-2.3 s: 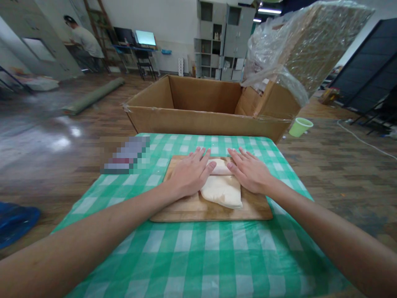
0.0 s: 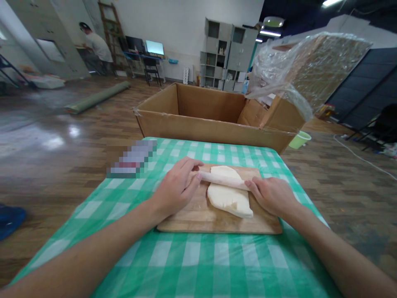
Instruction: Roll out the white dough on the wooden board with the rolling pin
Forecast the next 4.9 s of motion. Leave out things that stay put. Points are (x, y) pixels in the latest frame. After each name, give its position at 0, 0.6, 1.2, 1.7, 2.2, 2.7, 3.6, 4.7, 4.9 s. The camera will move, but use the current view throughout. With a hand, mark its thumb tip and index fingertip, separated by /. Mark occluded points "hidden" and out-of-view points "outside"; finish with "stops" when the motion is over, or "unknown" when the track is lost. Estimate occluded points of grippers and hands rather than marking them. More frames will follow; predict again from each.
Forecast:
wooden rolling pin: (223, 180) (223, 203) (217, 180) (218, 175) (216, 170) (218, 176) (216, 172) (219, 181) (219, 181)
left hand: (200, 174)/(204, 168) (207, 199)/(202, 204) (204, 171)/(198, 176) (209, 163)/(208, 161) (209, 156)/(209, 149) (209, 170)/(210, 162) (209, 161)/(210, 154) (212, 192)/(211, 170) (212, 194)/(211, 169)
right hand: (247, 182)/(255, 190) (240, 200)/(248, 209) (234, 168)/(240, 180) (230, 165)/(228, 166) (228, 162)/(227, 163) (228, 169)/(229, 162) (225, 163)/(225, 158) (227, 186)/(228, 167) (229, 187)/(228, 168)

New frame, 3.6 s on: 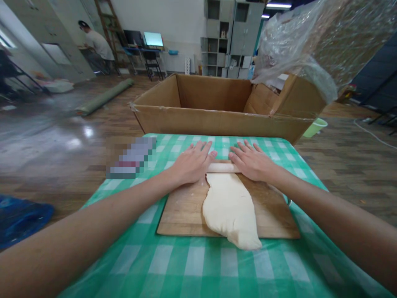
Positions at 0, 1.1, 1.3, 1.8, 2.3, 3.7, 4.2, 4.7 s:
wooden rolling pin: (221, 168) (225, 180) (225, 179) (223, 166) (220, 162) (225, 148) (222, 173) (222, 178)
left hand: (214, 157)/(214, 149) (218, 193)/(216, 168) (218, 195)/(215, 167) (216, 161)/(213, 144) (215, 148)/(212, 141) (215, 122)/(207, 141) (212, 161)/(210, 160) (213, 172)/(212, 159)
right hand: (232, 159)/(231, 152) (235, 185)/(235, 163) (237, 187)/(235, 164) (230, 159)/(231, 150) (226, 153)/(227, 146) (242, 136)/(251, 148) (231, 164)/(237, 165) (231, 173)/(232, 162)

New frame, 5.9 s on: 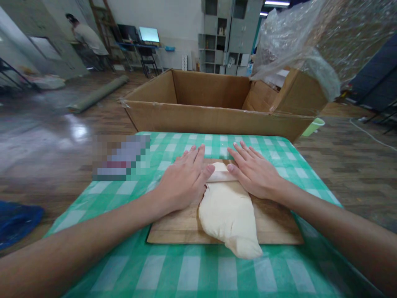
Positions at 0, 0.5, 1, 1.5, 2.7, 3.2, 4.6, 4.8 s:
wooden rolling pin: (221, 176) (222, 183) (220, 169) (224, 182) (227, 192) (225, 188) (227, 187) (226, 182)
left hand: (211, 169)/(207, 151) (213, 191)/(210, 164) (212, 161)/(212, 152) (216, 184)/(213, 163) (215, 177)/(207, 177) (208, 176)/(207, 175) (218, 174)/(212, 156) (218, 166)/(214, 153)
right hand: (228, 167)/(228, 150) (233, 185)/(229, 163) (225, 159)/(228, 143) (233, 180)/(234, 160) (243, 176)/(244, 158) (238, 174)/(239, 155) (235, 175)/(237, 155) (235, 168)/(237, 151)

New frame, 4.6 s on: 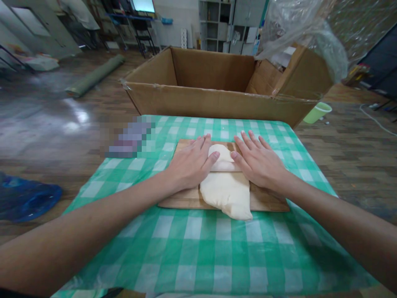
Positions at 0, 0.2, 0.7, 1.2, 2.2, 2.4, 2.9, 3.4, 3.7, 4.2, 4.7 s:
wooden rolling pin: (225, 166) (224, 162) (223, 166) (225, 169) (226, 177) (228, 181) (224, 163) (222, 156) (221, 151) (223, 163) (221, 149)
left hand: (217, 154)/(211, 139) (217, 147)/(214, 136) (217, 150)/(211, 135) (217, 163)/(212, 143) (218, 180)/(213, 153) (215, 192)/(215, 160) (211, 156)/(205, 157) (210, 149)/(205, 148) (208, 142)/(204, 143) (212, 164)/(211, 144) (211, 133)/(208, 124)
right hand: (232, 155)/(236, 138) (232, 149)/(235, 134) (230, 154)/(237, 136) (232, 168)/(236, 146) (236, 189)/(243, 156) (247, 200)/(245, 166) (244, 146)/(248, 157) (238, 144)/(241, 147) (238, 143)/(239, 145) (238, 162)/(243, 144) (230, 140)/(232, 134)

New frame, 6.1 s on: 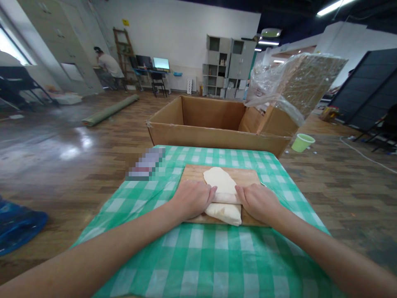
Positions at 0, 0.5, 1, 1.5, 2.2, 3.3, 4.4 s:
wooden rolling pin: (225, 198) (226, 190) (232, 241) (229, 219) (272, 211) (290, 135) (224, 138)
white dough: (222, 194) (222, 194) (222, 194) (222, 194) (230, 192) (242, 186) (216, 194)
left hand: (214, 189)/(205, 196) (216, 181)/(206, 186) (203, 232)/(200, 240) (198, 226)/(198, 230) (210, 195)/(212, 196) (241, 172)/(231, 174) (210, 195)/(204, 194)
right hand: (237, 190)/(243, 198) (238, 181)/(244, 193) (254, 222)/(259, 242) (259, 207)/(266, 218) (290, 207)/(304, 235) (267, 170)/(276, 163) (228, 163)/(228, 163)

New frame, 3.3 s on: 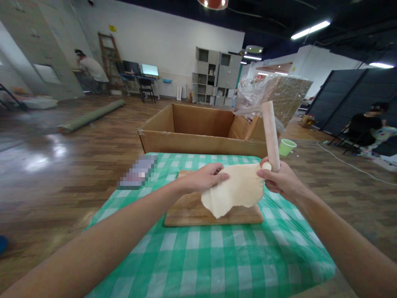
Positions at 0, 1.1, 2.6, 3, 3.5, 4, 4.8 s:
wooden rolling pin: (272, 142) (217, 145) (217, 150) (221, 147) (230, 130) (208, 149) (212, 157)
white dough: (234, 188) (211, 198) (211, 198) (215, 193) (216, 175) (214, 193) (218, 196)
left hand: (233, 175)/(224, 178) (205, 199)/(199, 199) (202, 204)/(194, 208) (204, 206)/(208, 179) (205, 197)/(206, 202) (207, 220)/(212, 215) (212, 222)/(218, 214)
right hand: (255, 172)/(262, 167) (221, 169)/(221, 168) (219, 169)/(224, 169) (217, 166)/(225, 167) (221, 152)/(230, 155) (210, 170)/(217, 169) (216, 169)/(223, 173)

